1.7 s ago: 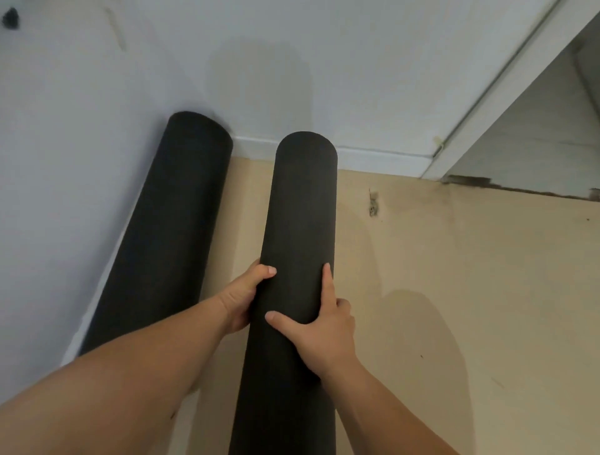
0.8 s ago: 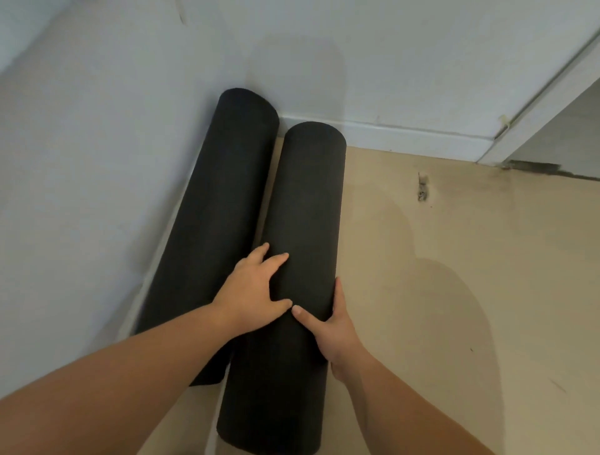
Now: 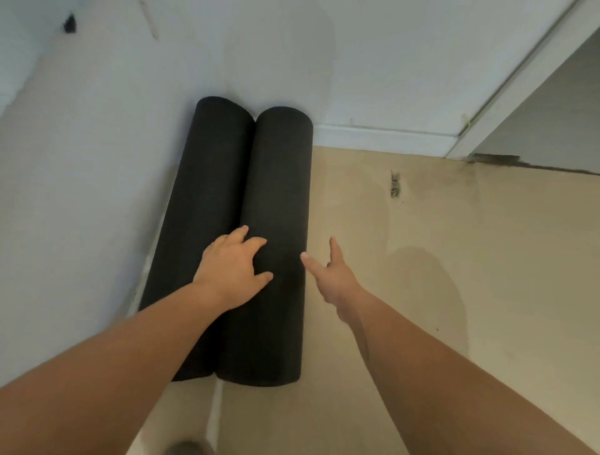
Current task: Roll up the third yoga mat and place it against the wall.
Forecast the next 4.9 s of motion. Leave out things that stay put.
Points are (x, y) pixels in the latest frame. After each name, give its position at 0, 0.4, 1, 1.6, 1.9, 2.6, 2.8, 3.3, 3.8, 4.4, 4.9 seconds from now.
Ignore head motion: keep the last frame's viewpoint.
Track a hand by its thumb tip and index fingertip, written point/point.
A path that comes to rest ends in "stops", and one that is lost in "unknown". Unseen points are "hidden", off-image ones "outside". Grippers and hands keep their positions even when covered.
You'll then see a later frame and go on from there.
rolled black yoga mat: (273, 239) (307, 196) (307, 196) hidden hidden hidden hidden hidden hidden hidden hidden
left hand: (274, 273)/(267, 233) (517, 272)/(369, 167) unknown
right hand: (300, 252)/(333, 236) outside unknown

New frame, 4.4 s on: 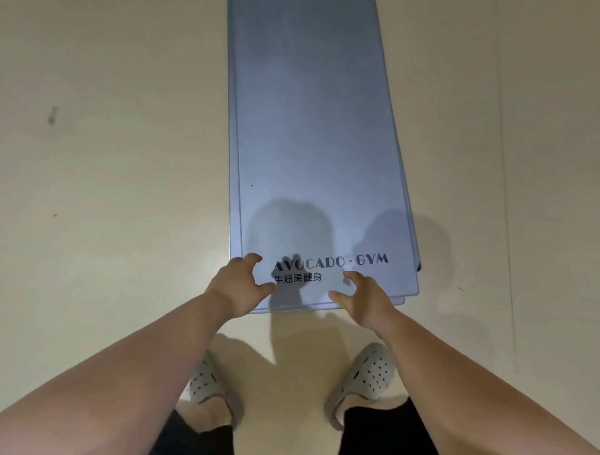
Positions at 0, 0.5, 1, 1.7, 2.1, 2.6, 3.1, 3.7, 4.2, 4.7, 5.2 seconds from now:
blue-gray yoga mat with black underside: (316, 136) (316, 136) (316, 136) (297, 210) (299, 214) (300, 209) (299, 206) (300, 202) (298, 205) (299, 218) (296, 225)
left hand: (272, 280)/(258, 255) (279, 283)/(272, 264) (289, 307)/(284, 284) (268, 300)/(270, 297) (260, 289)/(268, 279) (274, 295)/(285, 270) (285, 284)/(285, 252) (281, 278)/(285, 250) (278, 263)/(284, 251) (279, 284)/(280, 282) (284, 275)/(280, 271)
right hand: (329, 291)/(345, 272) (315, 300)/(313, 267) (325, 305)/(322, 277) (302, 297)/(298, 289) (312, 283)/(314, 287) (313, 259)/(314, 261) (314, 276)/(309, 259) (321, 266)/(317, 247) (327, 265)/(317, 260) (317, 286)/(315, 282) (313, 285)/(310, 265)

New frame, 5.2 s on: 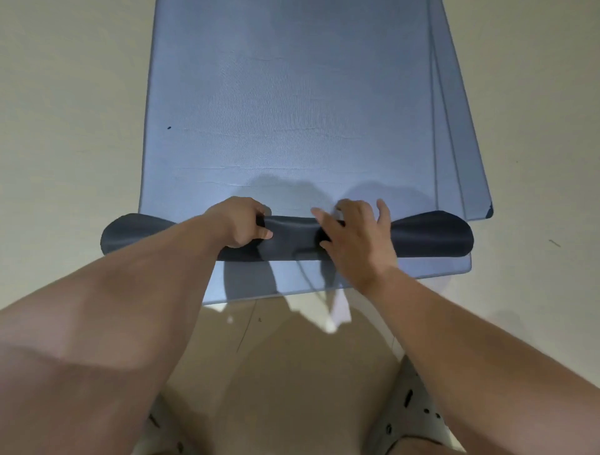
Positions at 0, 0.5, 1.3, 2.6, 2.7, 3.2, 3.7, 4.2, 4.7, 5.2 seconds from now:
blue-gray yoga mat with black underside: (291, 136) (295, 123) (293, 107) (295, 102) (297, 100) (296, 89) (299, 83) (302, 117) (302, 110) (305, 94)
left hand: (272, 232)/(265, 227) (275, 250)/(268, 219) (276, 212)/(280, 196) (305, 219)/(281, 148) (303, 231)/(284, 163) (292, 203)/(279, 149) (275, 179)/(285, 142) (289, 275)/(277, 208) (309, 234)/(291, 154) (293, 233)/(277, 162)
right hand: (327, 246)/(319, 210) (315, 242)/(301, 199) (325, 219)/(317, 194) (307, 241)/(324, 178) (305, 231)/(323, 164) (312, 208)/(326, 140) (332, 190)/(314, 139) (333, 244)/(308, 226) (297, 230)/(317, 163) (294, 212)/(333, 145)

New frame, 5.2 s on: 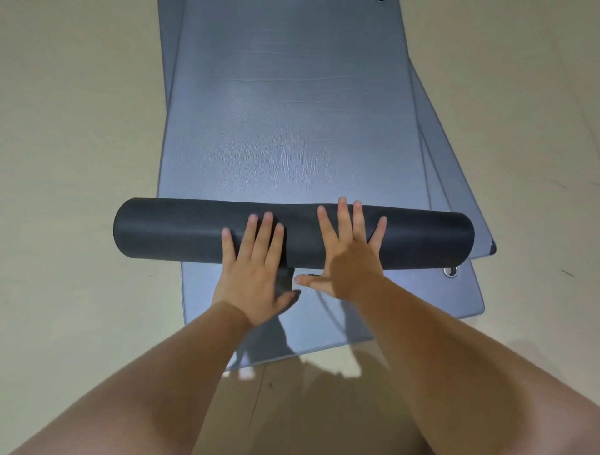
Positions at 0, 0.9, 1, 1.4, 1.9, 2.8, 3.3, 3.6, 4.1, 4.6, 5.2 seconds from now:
blue-gray yoga mat with black underside: (293, 164) (293, 148) (296, 159) (302, 193) (301, 189) (294, 187) (276, 213) (275, 212) (274, 221) (263, 239) (253, 253)
left hand: (295, 293)/(273, 227) (263, 220)/(275, 181) (264, 238)/(277, 199) (272, 287)/(288, 252) (297, 280)/(287, 210) (300, 282)/(282, 213) (289, 302)/(269, 251) (292, 291)/(279, 223) (282, 297)/(277, 239) (277, 306)/(269, 249) (289, 327)/(264, 244)
right hand: (294, 273)/(325, 205) (331, 226)/(309, 178) (335, 240)/(313, 195) (345, 289)/(327, 237) (308, 302)/(331, 216) (354, 262)/(326, 207) (316, 309)/(311, 221) (309, 305)/(305, 233) (328, 286)/(289, 234) (335, 305)/(305, 228) (329, 291)/(296, 264)

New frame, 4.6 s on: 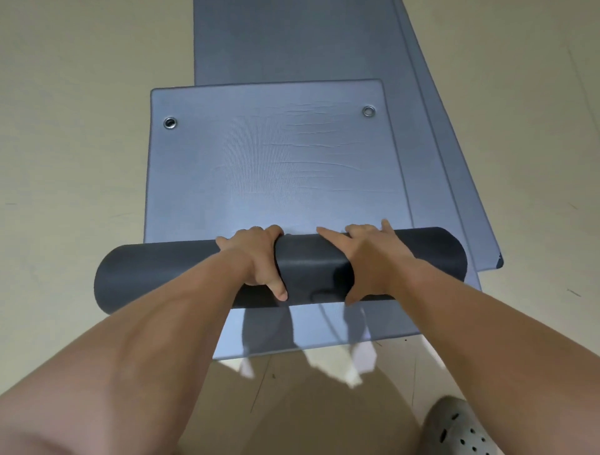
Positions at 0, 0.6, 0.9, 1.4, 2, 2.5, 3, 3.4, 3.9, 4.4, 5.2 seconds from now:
blue-gray yoga mat with black underside: (279, 235) (269, 247) (266, 242) (264, 231) (265, 204) (270, 205) (303, 246) (305, 230) (308, 205) (308, 179) (294, 218)
left hand: (288, 299)/(283, 245) (298, 320)/(280, 240) (286, 306)/(283, 240) (291, 264)/(279, 200) (295, 242)/(253, 178) (288, 252)/(257, 176) (326, 266)/(286, 214) (318, 205)/(291, 187) (318, 221)/(300, 184) (307, 223)/(305, 138) (291, 270)/(297, 190)
right hand: (343, 303)/(319, 228) (338, 289)/(308, 261) (316, 282)/(303, 223) (307, 288)/(300, 212) (310, 258)/(291, 184) (325, 236)/(295, 176) (366, 277)/(330, 214) (326, 268)/(336, 197) (329, 248)/(339, 167) (341, 222)/(331, 144) (313, 259)/(322, 191)

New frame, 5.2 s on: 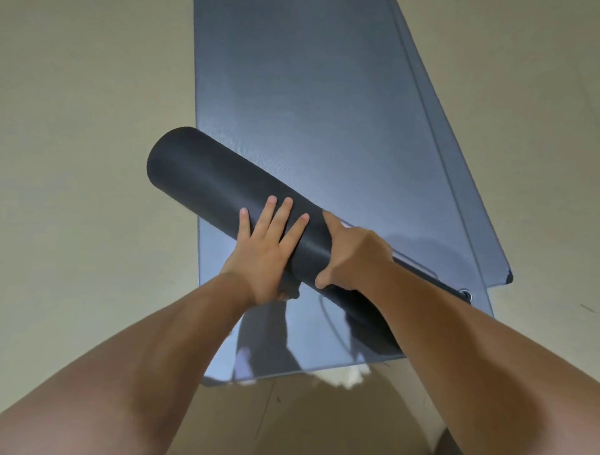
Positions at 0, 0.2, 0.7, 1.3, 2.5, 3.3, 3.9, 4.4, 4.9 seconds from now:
blue-gray yoga mat with black underside: (298, 239) (300, 254) (319, 235) (304, 254) outside hidden hidden hidden hidden
left hand: (295, 292)/(301, 211) (289, 294)/(305, 217) (311, 268)/(319, 183) (295, 242)/(271, 241) outside unknown
right hand: (318, 282)/(326, 210) (313, 295)/(331, 223) (322, 286)/(344, 199) (307, 291)/(330, 216) outside unknown

